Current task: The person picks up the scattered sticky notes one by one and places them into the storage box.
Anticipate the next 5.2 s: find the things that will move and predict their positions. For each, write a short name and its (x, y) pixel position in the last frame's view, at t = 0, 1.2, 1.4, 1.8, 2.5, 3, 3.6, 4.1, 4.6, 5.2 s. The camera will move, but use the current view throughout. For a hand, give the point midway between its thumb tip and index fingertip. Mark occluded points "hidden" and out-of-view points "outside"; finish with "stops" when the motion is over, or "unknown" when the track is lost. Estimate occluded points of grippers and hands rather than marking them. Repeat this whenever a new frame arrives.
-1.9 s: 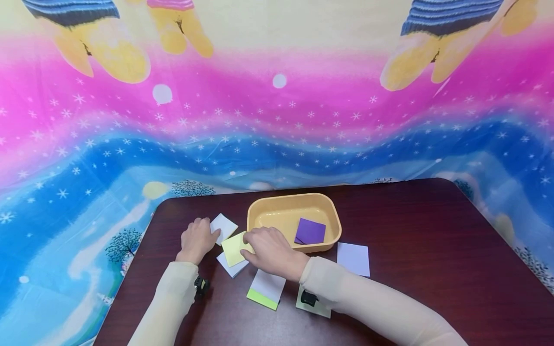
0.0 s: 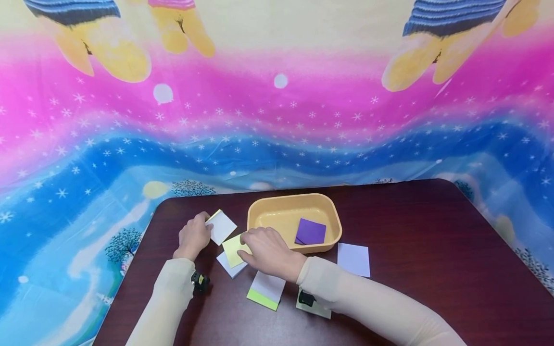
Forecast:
white sticky note pad with yellow edge: (221, 226) (218, 222) (218, 223) (217, 221) (219, 220) (224, 219) (230, 219) (235, 218) (241, 219) (248, 219)
left hand: (212, 222) (210, 216) (210, 215) (209, 215) (212, 213) (217, 211) (224, 211) (230, 211) (236, 211) (245, 211)
right hand: (243, 249) (240, 242) (238, 239) (236, 238) (236, 236) (238, 234) (242, 232) (246, 230) (251, 228) (257, 229)

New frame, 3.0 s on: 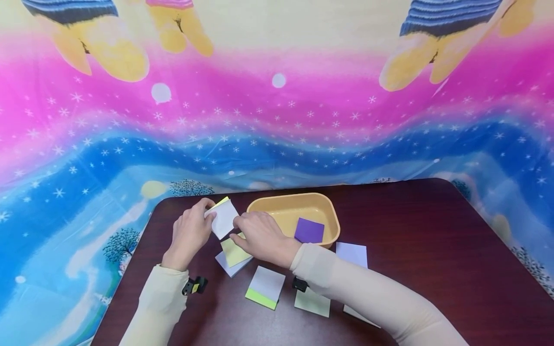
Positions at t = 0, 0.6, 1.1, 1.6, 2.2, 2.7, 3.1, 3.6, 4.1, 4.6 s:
white sticky note pad with yellow edge: (222, 218) (228, 218) (233, 217) (239, 218) (246, 219) (252, 221) (258, 222) (263, 223) (267, 227) (271, 229)
left hand: (216, 210) (222, 211) (229, 210) (234, 211) (243, 211) (249, 212) (254, 212) (259, 214) (264, 217) (269, 219)
right hand: (236, 234) (240, 232) (245, 230) (249, 228) (256, 228) (263, 228) (268, 227) (272, 226) (276, 228) (280, 230)

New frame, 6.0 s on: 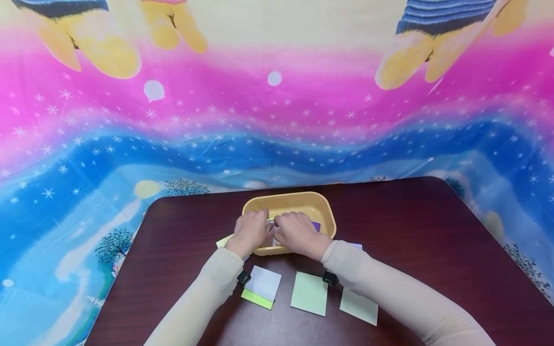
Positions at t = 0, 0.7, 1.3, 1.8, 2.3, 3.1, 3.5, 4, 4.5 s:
left hand: (271, 224) (271, 220) (270, 221) (270, 223) (271, 225) (273, 229) (275, 231) (277, 230) (278, 233)

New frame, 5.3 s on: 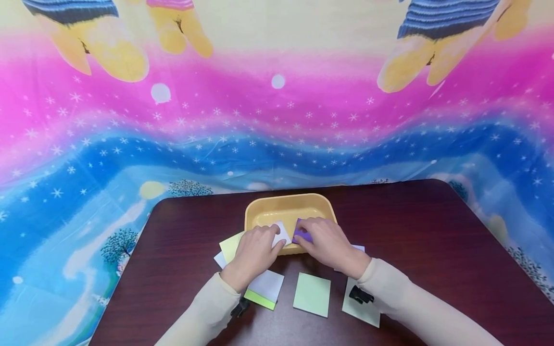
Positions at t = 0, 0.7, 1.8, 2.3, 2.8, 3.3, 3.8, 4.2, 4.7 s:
left hand: (283, 239) (291, 242) (301, 248) (305, 249) (313, 250) (319, 255) (324, 259) (327, 263) (328, 270)
right hand: (297, 238) (304, 238) (318, 236) (328, 234) (337, 231) (346, 233) (353, 236) (354, 242) (354, 249)

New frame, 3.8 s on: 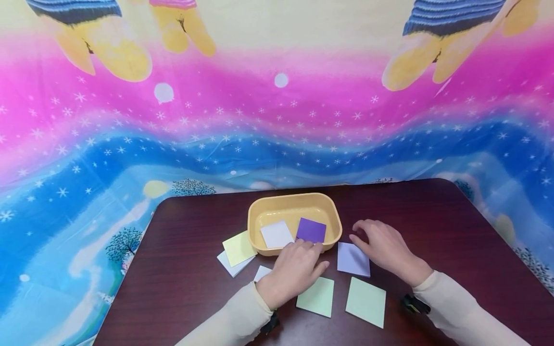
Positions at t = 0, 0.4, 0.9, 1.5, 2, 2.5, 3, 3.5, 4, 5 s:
lavender sticky note pad: (353, 259) (353, 259) (353, 259) (353, 259) (354, 260) (355, 259) (356, 259) (356, 257) (357, 253) (360, 245)
left hand: (327, 259) (330, 263) (332, 270) (332, 275) (332, 276) (333, 277) (333, 277) (333, 276) (336, 273) (339, 266)
right hand: (357, 236) (358, 242) (358, 249) (358, 257) (359, 260) (359, 257) (363, 248) (363, 246) (363, 244) (367, 236)

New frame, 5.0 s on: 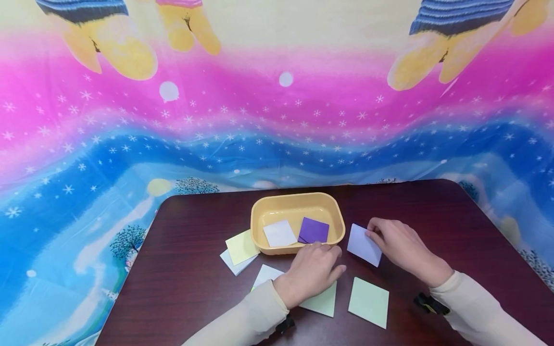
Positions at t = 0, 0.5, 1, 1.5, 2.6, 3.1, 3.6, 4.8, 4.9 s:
lavender sticky note pad: (364, 245) (367, 240) (364, 235) (361, 233) (347, 226) (337, 226) (331, 223) (321, 217) (320, 217)
left hand: (343, 266) (344, 259) (341, 253) (339, 252) (327, 242) (323, 237) (317, 233) (308, 226) (307, 225)
right hand: (371, 236) (373, 231) (371, 226) (370, 224) (355, 218) (345, 217) (338, 214) (328, 208) (327, 208)

